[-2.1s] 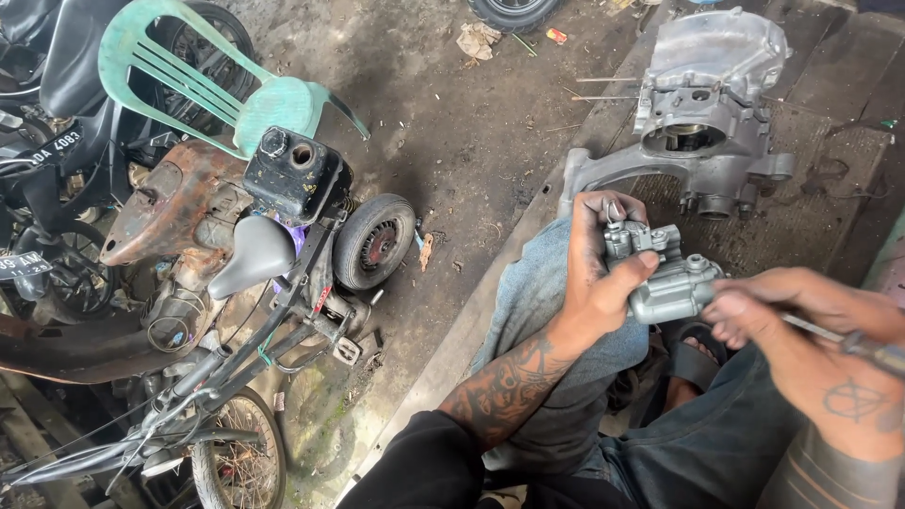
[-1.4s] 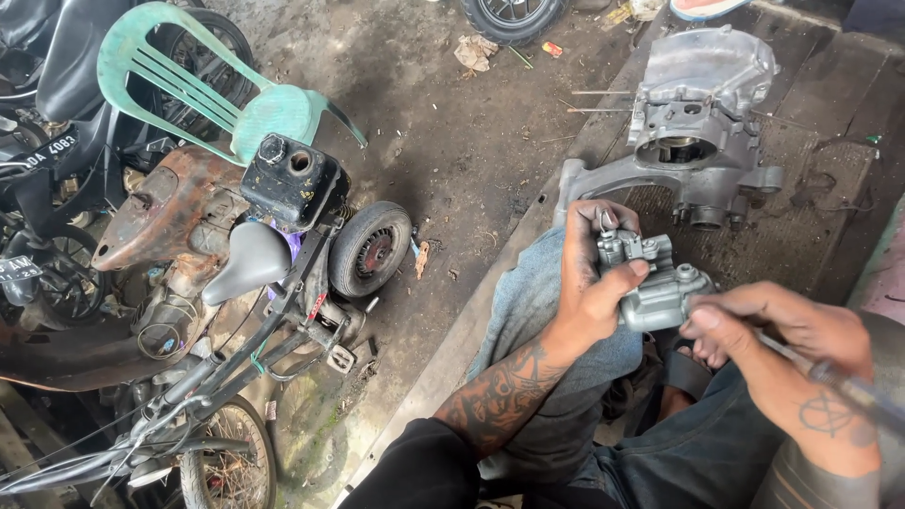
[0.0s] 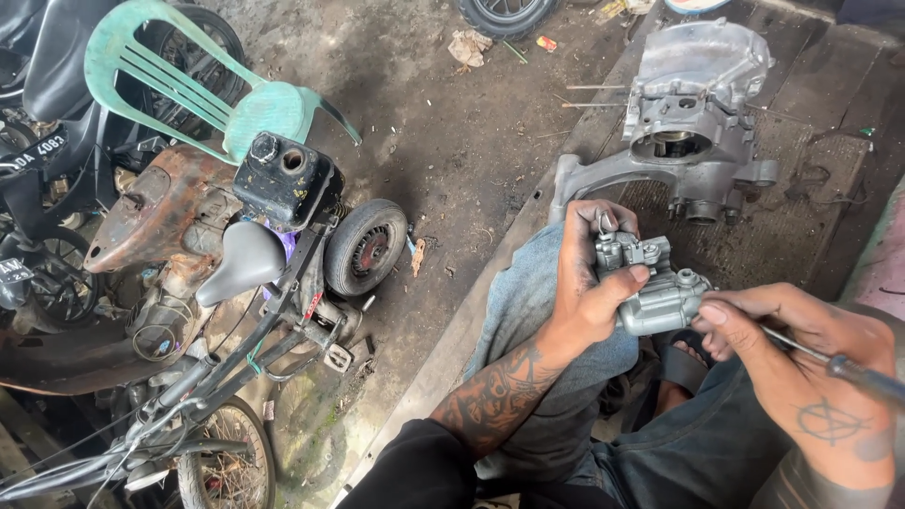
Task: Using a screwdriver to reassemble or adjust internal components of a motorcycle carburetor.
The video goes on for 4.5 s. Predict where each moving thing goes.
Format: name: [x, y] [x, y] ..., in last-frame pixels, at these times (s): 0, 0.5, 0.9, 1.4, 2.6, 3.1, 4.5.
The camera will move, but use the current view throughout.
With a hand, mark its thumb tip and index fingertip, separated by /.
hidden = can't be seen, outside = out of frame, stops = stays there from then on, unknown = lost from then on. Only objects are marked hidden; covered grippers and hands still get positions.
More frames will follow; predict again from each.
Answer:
dark-handled screwdriver: [834, 363] [834, 367] [843, 354] [834, 364] [803, 395] [791, 382] [764, 396]
left hand: [641, 271]/[615, 233] [645, 273]/[619, 234] [647, 271]/[617, 235] [647, 272]/[621, 234] [636, 269]/[611, 232] [618, 258]/[597, 220] [637, 262]/[604, 230]
right hand: [713, 302]/[712, 307] [708, 315]/[705, 313] [715, 299]/[714, 305] [709, 317]/[711, 315] [741, 333]/[752, 354] [727, 316]/[742, 332] [734, 320]/[748, 355]

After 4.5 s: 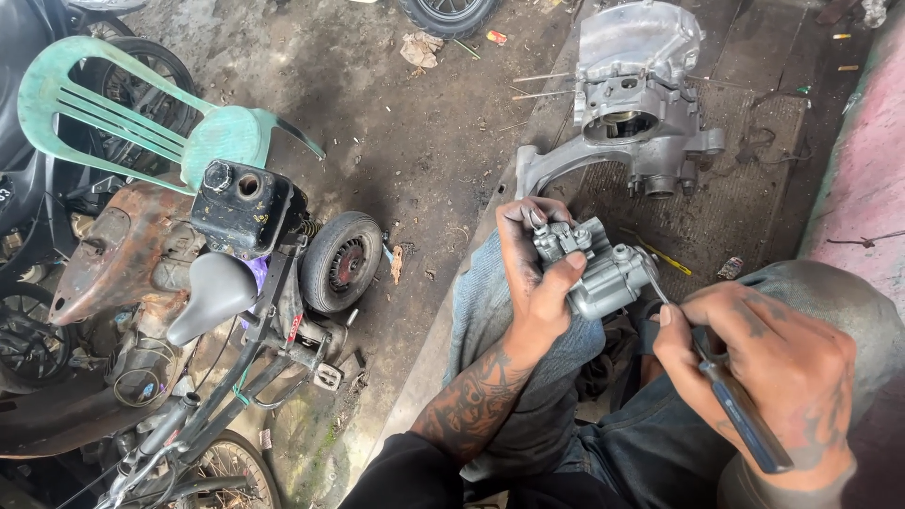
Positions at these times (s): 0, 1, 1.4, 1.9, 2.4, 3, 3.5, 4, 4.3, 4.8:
silver metal carburetor: [594, 266] [576, 258] [563, 260] [549, 260] [547, 261] [539, 261] [523, 252] [528, 253] [513, 248] [515, 249]
dark-handled screwdriver: [711, 370] [736, 362] [754, 359] [723, 342] [701, 322] [674, 335] [657, 358] [649, 371] [657, 365] [642, 355]
left hand: [576, 255]/[543, 226] [548, 240]/[521, 222] [530, 241]/[520, 212] [510, 243]/[513, 216] [505, 242]/[517, 215] [493, 240]/[516, 208] [472, 231]/[499, 205] [476, 237]/[493, 206] [460, 229]/[487, 205] [461, 232]/[486, 207]
right hand: [676, 299]/[692, 332] [679, 292]/[692, 319] [678, 304]/[694, 332] [645, 311]/[662, 330] [626, 297]/[638, 313] [609, 310]/[630, 321] [601, 310]/[622, 325] [593, 314]/[622, 334] [597, 311]/[616, 324] [584, 314]/[610, 327]

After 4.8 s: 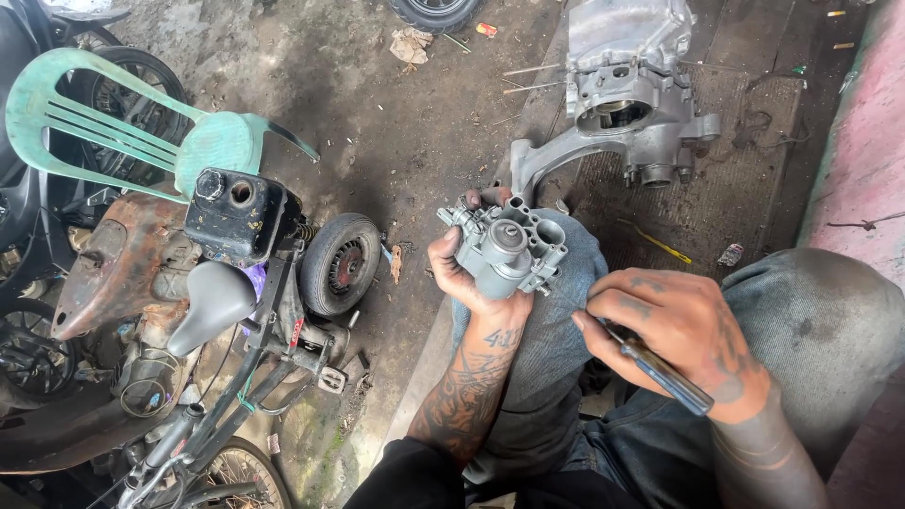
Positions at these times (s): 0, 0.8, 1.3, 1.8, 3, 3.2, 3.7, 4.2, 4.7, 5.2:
silver metal carburetor: [506, 247] [517, 247] [518, 249] [518, 248] [525, 249] [527, 250] [530, 250] [534, 251] stops
dark-handled screwdriver: [636, 352] [609, 354] [607, 355] [619, 360] [615, 351] [619, 359] [612, 361] [624, 358] stops
left hand: [450, 233]/[475, 206] [464, 236]/[479, 210] [469, 234]/[495, 211] [467, 234]/[490, 211] [478, 235]/[493, 206] [482, 236]/[491, 211] [484, 234]/[490, 210] [486, 238]/[486, 214] stops
right hand: [576, 312]/[603, 324] [561, 310]/[587, 323] [561, 311]/[586, 328] [573, 313]/[595, 331] [570, 319]/[580, 324] [606, 332]/[606, 347] [578, 320]/[590, 339] [585, 318]/[600, 335] [589, 335]/[615, 351] [584, 314]/[600, 333]

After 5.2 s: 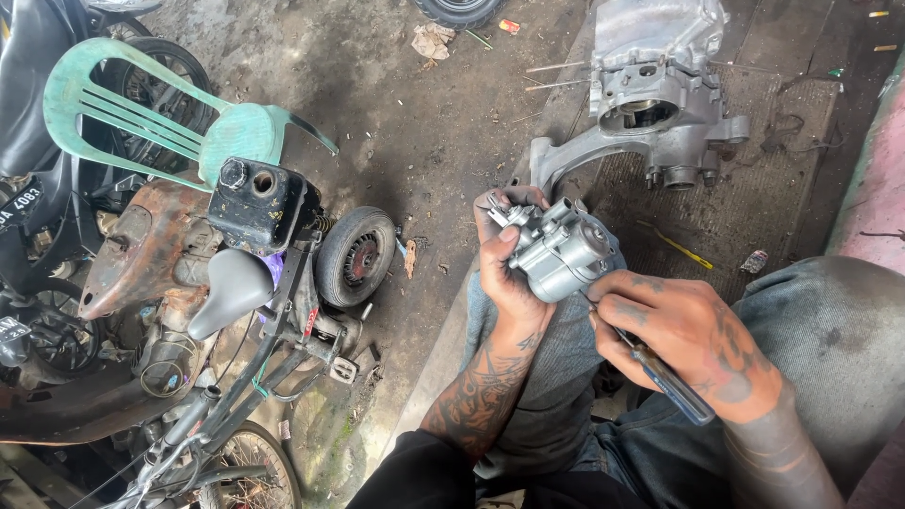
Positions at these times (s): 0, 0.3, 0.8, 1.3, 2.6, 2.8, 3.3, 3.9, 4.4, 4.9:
silver metal carburetor: [559, 250] [558, 250] [555, 250] [558, 251] [552, 249] [543, 246] stops
dark-handled screwdriver: [643, 356] [647, 355] [649, 356] [649, 352] [637, 352] [641, 341] [649, 332] [664, 353] [654, 362] [648, 363]
left hand: [512, 233]/[510, 214] [514, 234]/[510, 213] [511, 235]/[509, 212] [513, 234]/[511, 214] [509, 231]/[515, 210] [500, 227]/[519, 205] stops
right hand: [604, 313]/[620, 333] [604, 319]/[621, 333] [601, 321]/[627, 336] [597, 314]/[619, 323] [581, 315]/[610, 324] [585, 313]/[604, 321] [587, 309]/[601, 315] [596, 323]/[602, 325] [588, 323]/[596, 335] [583, 323]/[592, 339]

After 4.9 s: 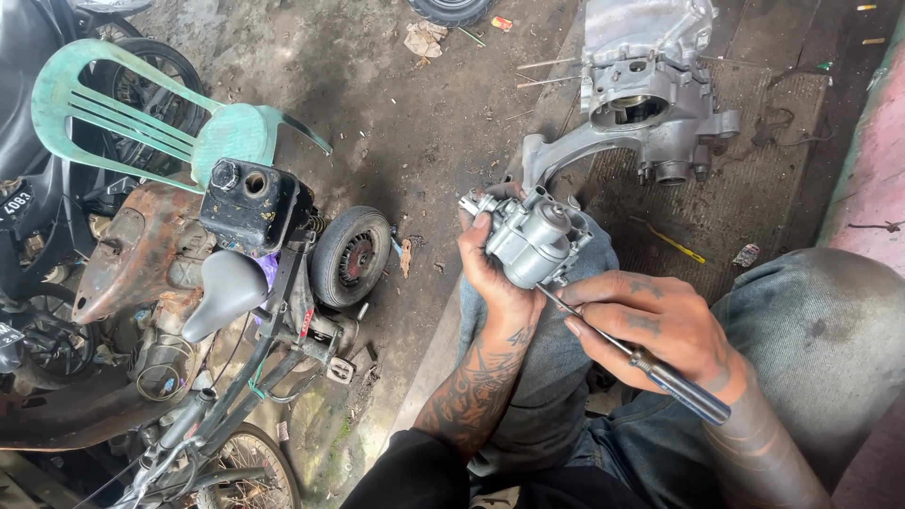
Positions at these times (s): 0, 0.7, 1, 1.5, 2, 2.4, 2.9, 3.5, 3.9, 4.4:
silver metal carburetor: [527, 238] [558, 249] [561, 249] [572, 240] [572, 243] [569, 243] [574, 245] [570, 244] [576, 247] [577, 247]
dark-handled screwdriver: [635, 356] [682, 350] [680, 352] [691, 342] [695, 344] [700, 339] [713, 336] [710, 351] [698, 348] [695, 343]
left hand: [487, 219]/[489, 198] [519, 234]/[504, 213] [523, 233]/[508, 214] [541, 224]/[510, 216] [536, 226]/[508, 219] [534, 227]/[506, 218] [540, 228]/[510, 219] [536, 229]/[512, 216] [542, 227]/[511, 217] [546, 228]/[512, 216]
right hand: [571, 317]/[580, 334] [600, 302]/[620, 313] [609, 300]/[629, 314] [626, 274]/[647, 300] [625, 279]/[653, 308] [626, 278]/[649, 304] [636, 275]/[652, 298] [638, 281]/[677, 319] [627, 279]/[660, 313] [628, 274]/[655, 304]

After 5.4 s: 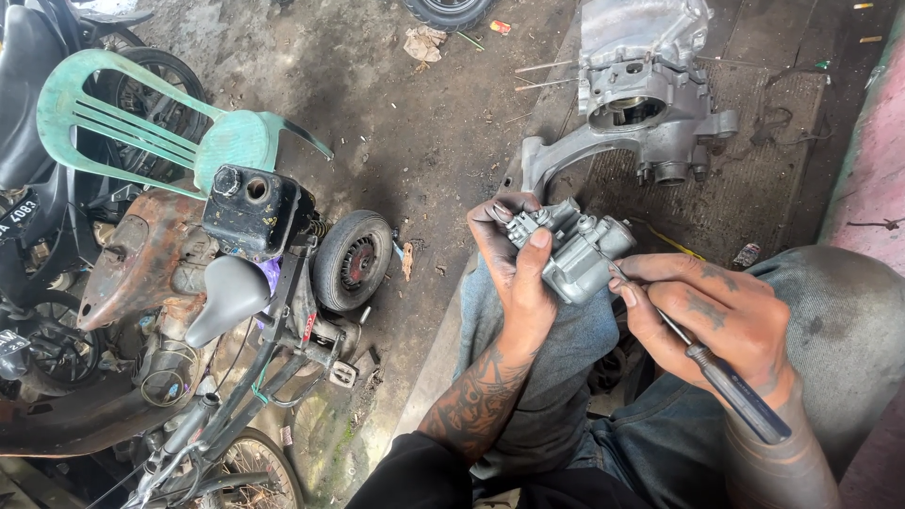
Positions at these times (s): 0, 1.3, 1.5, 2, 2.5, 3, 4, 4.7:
silver metal carburetor: [574, 250] [579, 251] [579, 250] [580, 249] [579, 246] [694, 253] [627, 243] [583, 205]
dark-handled screwdriver: [697, 352] [696, 350] [672, 371] [667, 374] [739, 311] [845, 269] [765, 283] [675, 329]
left hand: [541, 233]/[510, 220] [550, 234]/[518, 221] [549, 233]/[517, 220] [550, 233]/[518, 221] [548, 227]/[517, 219] [626, 295]/[626, 243] [564, 236]/[604, 206] [557, 226]/[549, 154]
right hand: [626, 281]/[654, 314] [631, 277]/[652, 305] [603, 302]/[630, 324] [601, 302]/[626, 326] [685, 233]/[688, 258] [805, 201]/[779, 231] [745, 219]/[713, 240] [610, 266]/[625, 280]

